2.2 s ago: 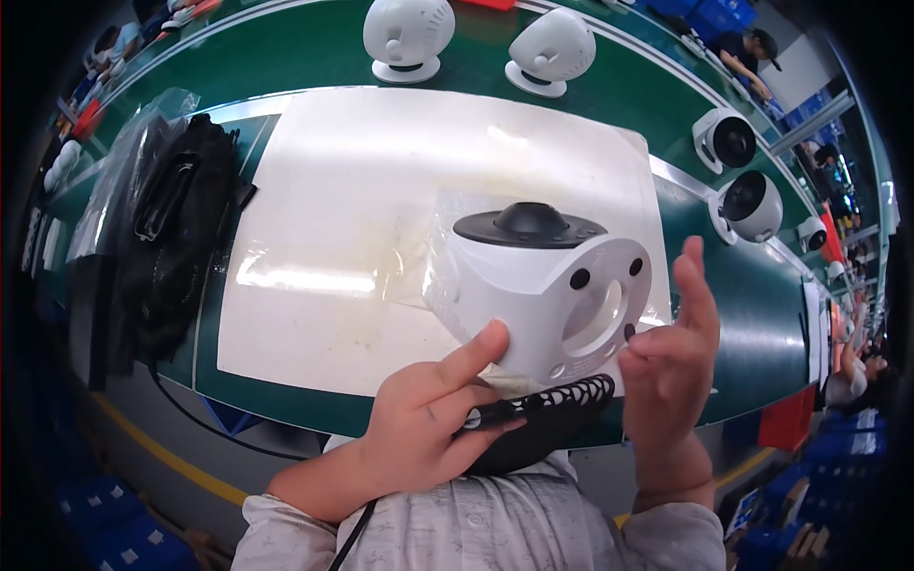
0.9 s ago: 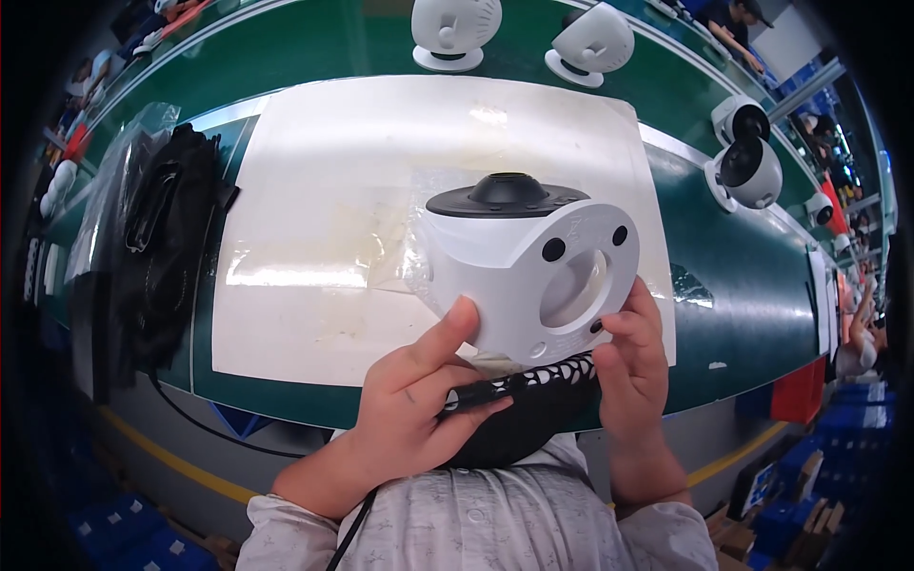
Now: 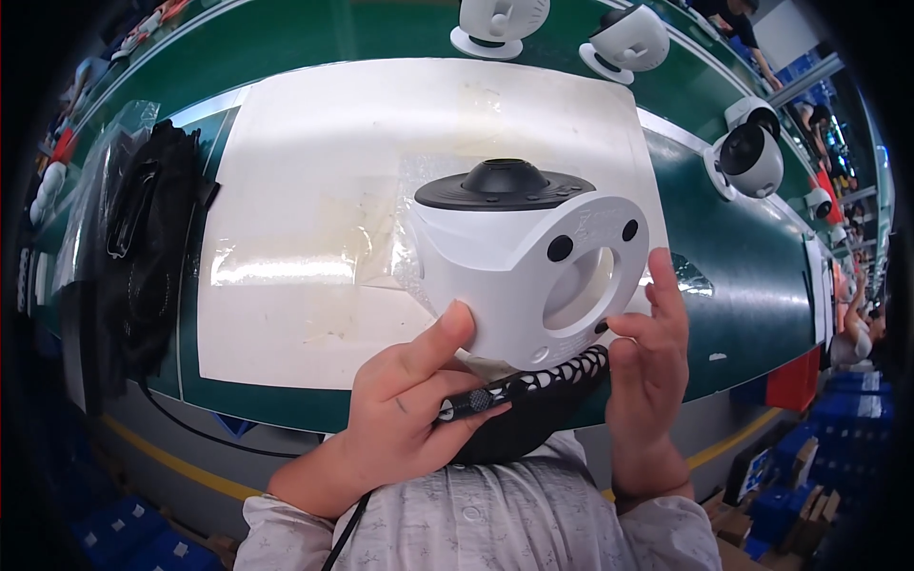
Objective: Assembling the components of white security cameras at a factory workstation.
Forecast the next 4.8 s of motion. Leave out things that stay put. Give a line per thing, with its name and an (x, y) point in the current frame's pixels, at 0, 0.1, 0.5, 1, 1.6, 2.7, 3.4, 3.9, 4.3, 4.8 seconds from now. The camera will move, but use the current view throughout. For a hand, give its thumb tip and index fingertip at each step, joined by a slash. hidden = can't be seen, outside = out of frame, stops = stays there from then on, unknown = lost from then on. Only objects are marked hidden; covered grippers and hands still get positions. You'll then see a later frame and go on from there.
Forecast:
white security camera with black face: (526, 260) (528, 262) (524, 261) (520, 264) (515, 259) (490, 261) outside outside (635, 25) (635, 25)
white security camera with black face: (627, 43) (627, 43) (627, 43) (627, 43) (627, 43) (627, 43) (627, 43) (627, 43) (627, 43) (760, 109)
black sheet of adhesive pads: (524, 403) (526, 404) (525, 402) (520, 405) (517, 399) (525, 403) (519, 399) (490, 397) (485, 386) (437, 381)
round black rubber pad: (601, 327) (602, 327) (601, 324) (601, 324) (601, 324) (601, 324) (585, 163) hidden hidden hidden
round black rubber pad: hidden hidden hidden hidden (535, 350) (535, 357) (517, 143) hidden hidden hidden
left hand: (488, 405)/(472, 387) (489, 406)/(472, 389) (486, 401)/(471, 382) (480, 401)/(475, 385) (479, 400)/(475, 379) (480, 402)/(472, 381) (472, 406)/(457, 387) (448, 407)/(425, 384) (447, 395)/(416, 355) (401, 383)/(358, 324)
right hand: (614, 338)/(608, 323) (614, 339)/(606, 322) (590, 374)/(603, 342) (560, 380)/(569, 377) (544, 408)/(556, 354) (563, 278)/(581, 248) (573, 61)/(578, 55) (520, 70)/(530, 73) (675, 133)/(698, 134) (688, 114)/(708, 119)

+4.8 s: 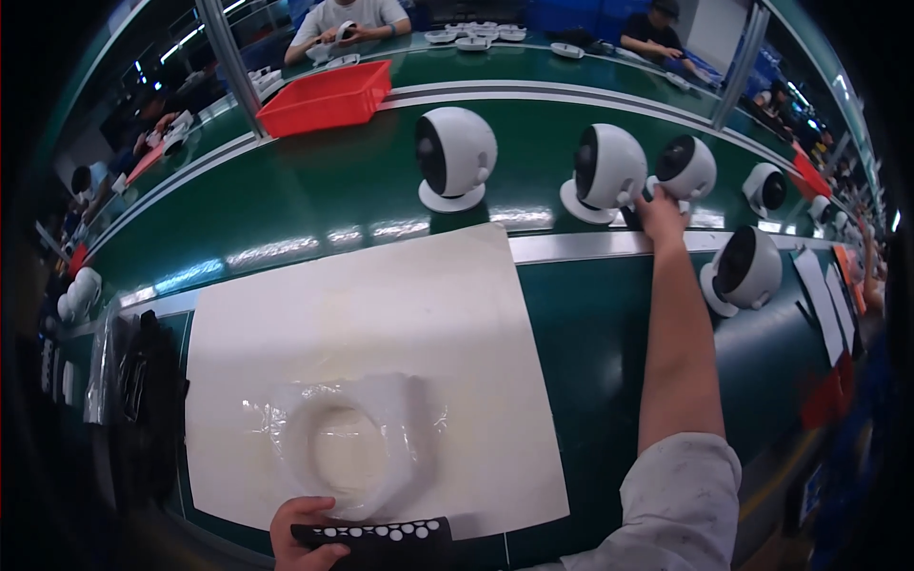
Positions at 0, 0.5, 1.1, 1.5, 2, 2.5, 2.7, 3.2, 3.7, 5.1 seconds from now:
white security camera with black face: (606, 171) (615, 170) (629, 258) (551, 315) (327, 454) (323, 452) (323, 452) (323, 452) (323, 458) (321, 449)
white security camera with black face: (683, 170) (672, 175) (674, 251) stops
black sheet of adhesive pads: (378, 544) (375, 537) (370, 546) (371, 554) (338, 551) (350, 555) (343, 553) (352, 551) (358, 559) (358, 551)
round black rubber pad: hidden hidden hidden hidden hidden hidden hidden (361, 569) (293, 457) (250, 463)
round black rubber pad: hidden hidden hidden hidden hidden hidden hidden outside (302, 446) (245, 438)
left hand: (343, 547)/(312, 500) (340, 541)/(321, 501) (344, 547)/(328, 529) (348, 553)/(330, 535) (318, 556)/(303, 540) (331, 551)/(317, 540) (332, 550)/(314, 542) (328, 551)/(317, 547) (334, 557)/(329, 552) (340, 550)/(338, 539)
right hand: (630, 191)/(655, 184) (614, 204)/(634, 195) (615, 321)/(627, 293) (574, 321)/(589, 300) (387, 507)/(401, 467) (384, 564)/(399, 540) (403, 544)/(402, 535) (375, 567)/outside (331, 467)/(263, 372) (299, 482)/(218, 456)

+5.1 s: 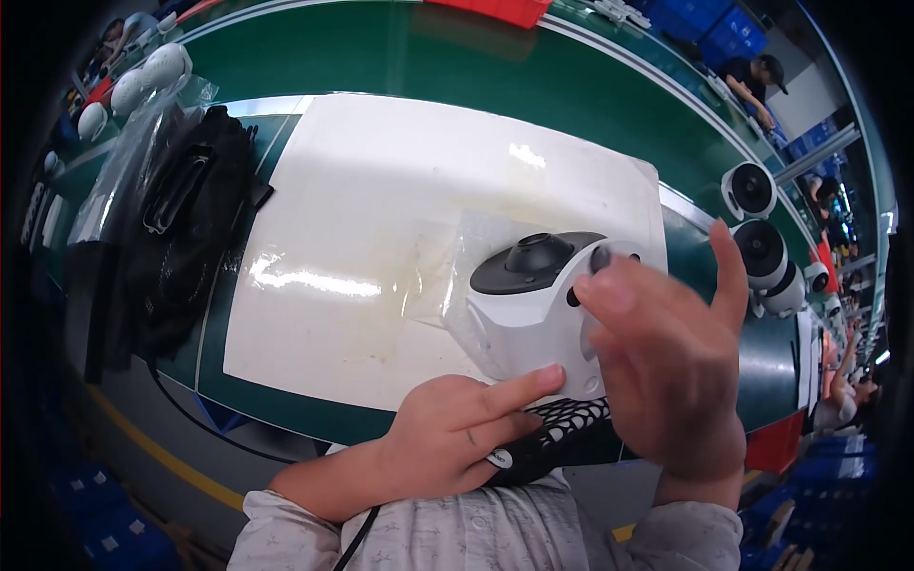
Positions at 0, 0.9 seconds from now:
white security camera with black face: (543, 307) (568, 308)
round black rubber pad: (600, 260) (591, 384)
right hand: (613, 329)/(609, 273) (597, 405)/(601, 375)

